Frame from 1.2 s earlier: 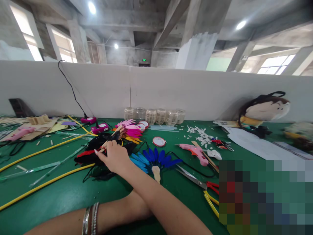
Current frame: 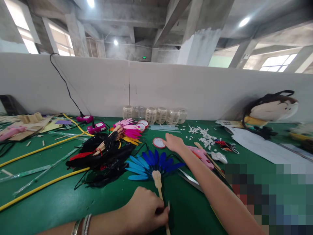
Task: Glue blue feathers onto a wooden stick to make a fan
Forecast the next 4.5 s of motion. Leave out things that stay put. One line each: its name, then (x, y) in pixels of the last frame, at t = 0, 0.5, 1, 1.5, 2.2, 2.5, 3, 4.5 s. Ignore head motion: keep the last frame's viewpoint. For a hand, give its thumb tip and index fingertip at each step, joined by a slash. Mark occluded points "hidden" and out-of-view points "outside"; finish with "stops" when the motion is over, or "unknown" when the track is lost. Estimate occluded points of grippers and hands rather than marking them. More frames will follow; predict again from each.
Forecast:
right hand: (163, 139)/(166, 138) (159, 143)/(158, 142) (161, 144)/(158, 143) (162, 144)/(156, 142) (160, 143)/(156, 142) (157, 143)/(157, 144) (158, 136)/(160, 139) (152, 169)/(153, 172)

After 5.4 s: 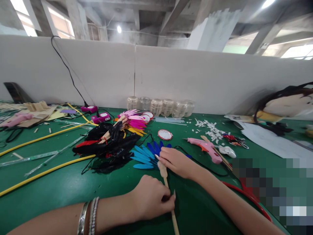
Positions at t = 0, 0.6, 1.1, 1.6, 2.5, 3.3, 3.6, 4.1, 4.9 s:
pink hot glue gun: (207, 147) (207, 147) (207, 147) (207, 147) (206, 146) (216, 140) (193, 151) (188, 151) (188, 152)
right hand: (158, 157)/(161, 163) (158, 157)/(163, 161) (159, 156)/(162, 160) (157, 157)/(163, 160) (206, 146)/(214, 149) (214, 151)/(220, 148) (197, 160)/(204, 150) (195, 161)/(198, 152) (196, 160)/(198, 152)

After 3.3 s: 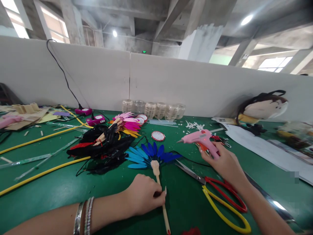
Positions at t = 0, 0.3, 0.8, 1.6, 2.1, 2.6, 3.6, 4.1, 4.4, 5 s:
pink hot glue gun: (202, 139) (183, 150) (178, 150) (178, 151) (178, 151) (177, 153) (192, 146) stops
right hand: (200, 149)/(205, 147) (185, 158)/(192, 149) (184, 159)/(186, 151) (185, 158)/(187, 151) (184, 159)/(187, 151) (184, 160)/(188, 152) (192, 149)/(198, 148) (168, 136)/(170, 137) (156, 134)/(158, 135) (157, 136)/(156, 137)

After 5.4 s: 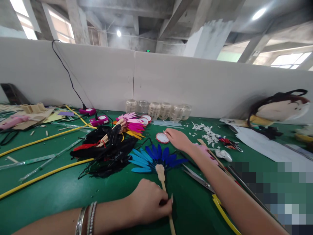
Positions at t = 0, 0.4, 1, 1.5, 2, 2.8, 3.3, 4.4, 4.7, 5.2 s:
pink hot glue gun: (205, 151) (205, 151) (205, 151) (205, 151) (205, 151) (205, 151) (205, 151) (201, 145) (186, 141) (176, 152)
right hand: (165, 133)/(166, 137) (164, 164)/(163, 167) (162, 167)/(164, 170) (162, 166)/(164, 170) (162, 162)/(165, 167) (161, 163)/(165, 168) (166, 157)/(170, 164) (199, 149)/(209, 154) (190, 152)/(198, 145) (185, 160)/(189, 155)

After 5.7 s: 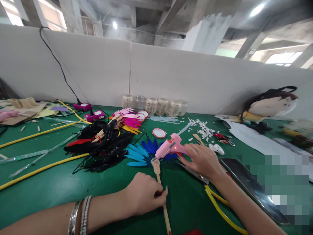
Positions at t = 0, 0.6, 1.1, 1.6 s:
pink hot glue gun: (172, 146) (171, 146) (172, 149) (181, 153)
right hand: (181, 154)/(183, 148) (181, 154)/(183, 148) (181, 156)/(184, 150) (187, 156)/(191, 151)

